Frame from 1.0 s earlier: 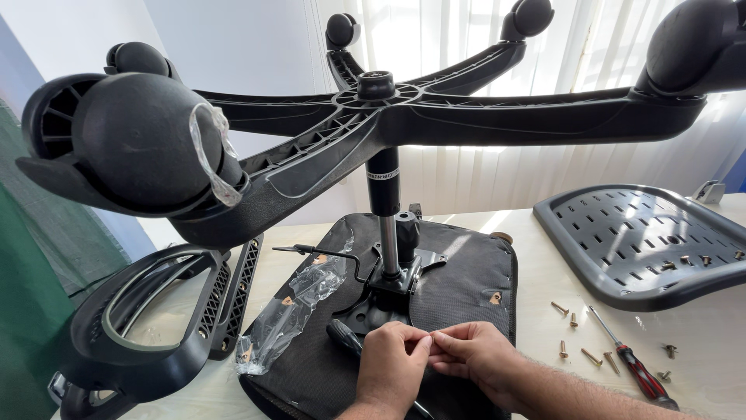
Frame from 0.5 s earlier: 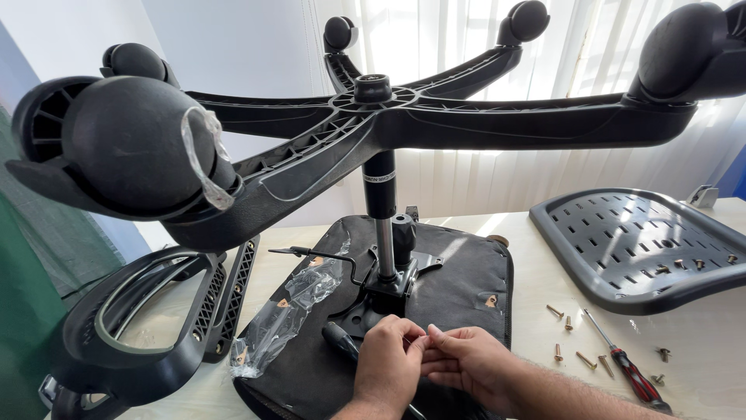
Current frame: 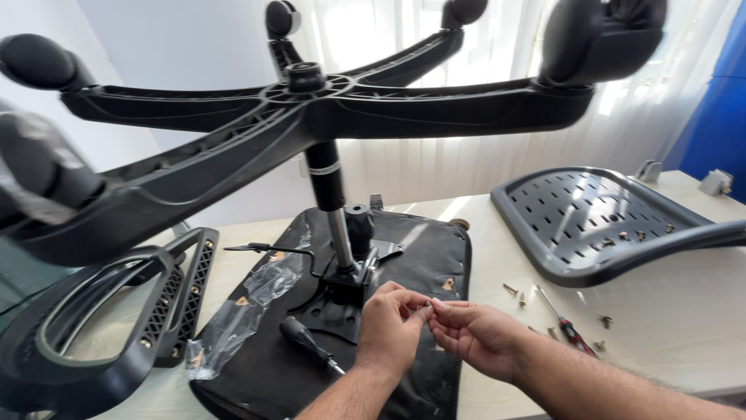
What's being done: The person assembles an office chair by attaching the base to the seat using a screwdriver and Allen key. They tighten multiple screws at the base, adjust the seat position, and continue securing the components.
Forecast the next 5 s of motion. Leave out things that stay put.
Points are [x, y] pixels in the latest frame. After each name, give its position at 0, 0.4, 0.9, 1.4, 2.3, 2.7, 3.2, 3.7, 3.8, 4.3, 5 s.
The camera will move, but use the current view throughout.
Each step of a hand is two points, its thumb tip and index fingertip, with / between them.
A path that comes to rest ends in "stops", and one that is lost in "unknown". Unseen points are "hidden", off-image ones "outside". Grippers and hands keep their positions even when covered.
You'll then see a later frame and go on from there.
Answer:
black office chair seat with wheeled base: [340, 238] [340, 238] [340, 238] [340, 238] [340, 238] [340, 238] [340, 238] [330, 249] [333, 247] [345, 245] [347, 241]
black-handled screwdriver: [317, 351] [317, 351] [317, 351] [317, 351] [317, 351] [317, 351] [317, 351] [317, 351] [317, 351] [317, 351] [364, 350]
clear plastic bag: [245, 308] [245, 308] [245, 308] [245, 308] [245, 308] [245, 308] [245, 308] [221, 319] [220, 315] [204, 308] [195, 327]
small dark screw: [430, 303] [511, 306] [586, 311] [610, 319] [609, 338] stops
left hand: [430, 309]/[429, 310] [513, 311]/[507, 313] [581, 311]/[572, 322] [567, 313]/[559, 320] [510, 307]/[507, 309] [387, 334]/[371, 326] [329, 369]/[310, 349] [290, 374]/[261, 333] [292, 370]/[258, 327] [300, 368]/[263, 312] [316, 370]/[267, 317]
right hand: [440, 301]/[428, 307] [521, 306]/[508, 307] [591, 313]/[583, 315] [615, 328]/[616, 321] [617, 316]/[601, 302] [539, 350]/[517, 334] [369, 400]/[379, 375] [345, 380]/[358, 355] [348, 380]/[360, 356] [361, 382]/[378, 349] [383, 368]/[390, 339]

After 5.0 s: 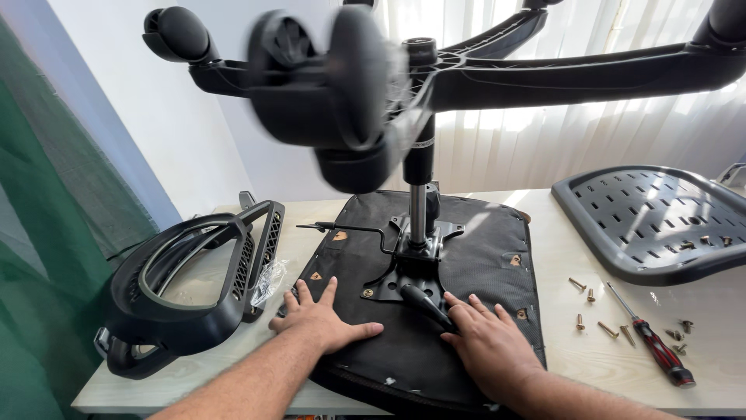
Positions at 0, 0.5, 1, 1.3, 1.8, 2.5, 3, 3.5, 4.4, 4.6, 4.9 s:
black-handled screwdriver: [436, 314] [468, 297] [454, 309] [455, 306] [459, 300] [405, 246] [401, 246] stops
clear plastic bag: [269, 283] [272, 324] [280, 346] [291, 383] outside [237, 386] stops
left hand: [382, 331]/[333, 281] [414, 349]/[356, 303] [409, 364]/[365, 299] [410, 364]/[372, 293] [434, 371]/[376, 303] [421, 341]/[380, 291] [423, 341]/[380, 291] [423, 341]/[380, 290] [398, 320]/[401, 299] stops
right hand: [446, 336]/[452, 311] [486, 317]/[472, 286] [474, 321]/[474, 294] [471, 316]/[473, 296] [476, 308]/[473, 290] [402, 254]/[402, 257] [396, 260]/[407, 258] [394, 261]/[407, 259] [389, 271]/[404, 263] stops

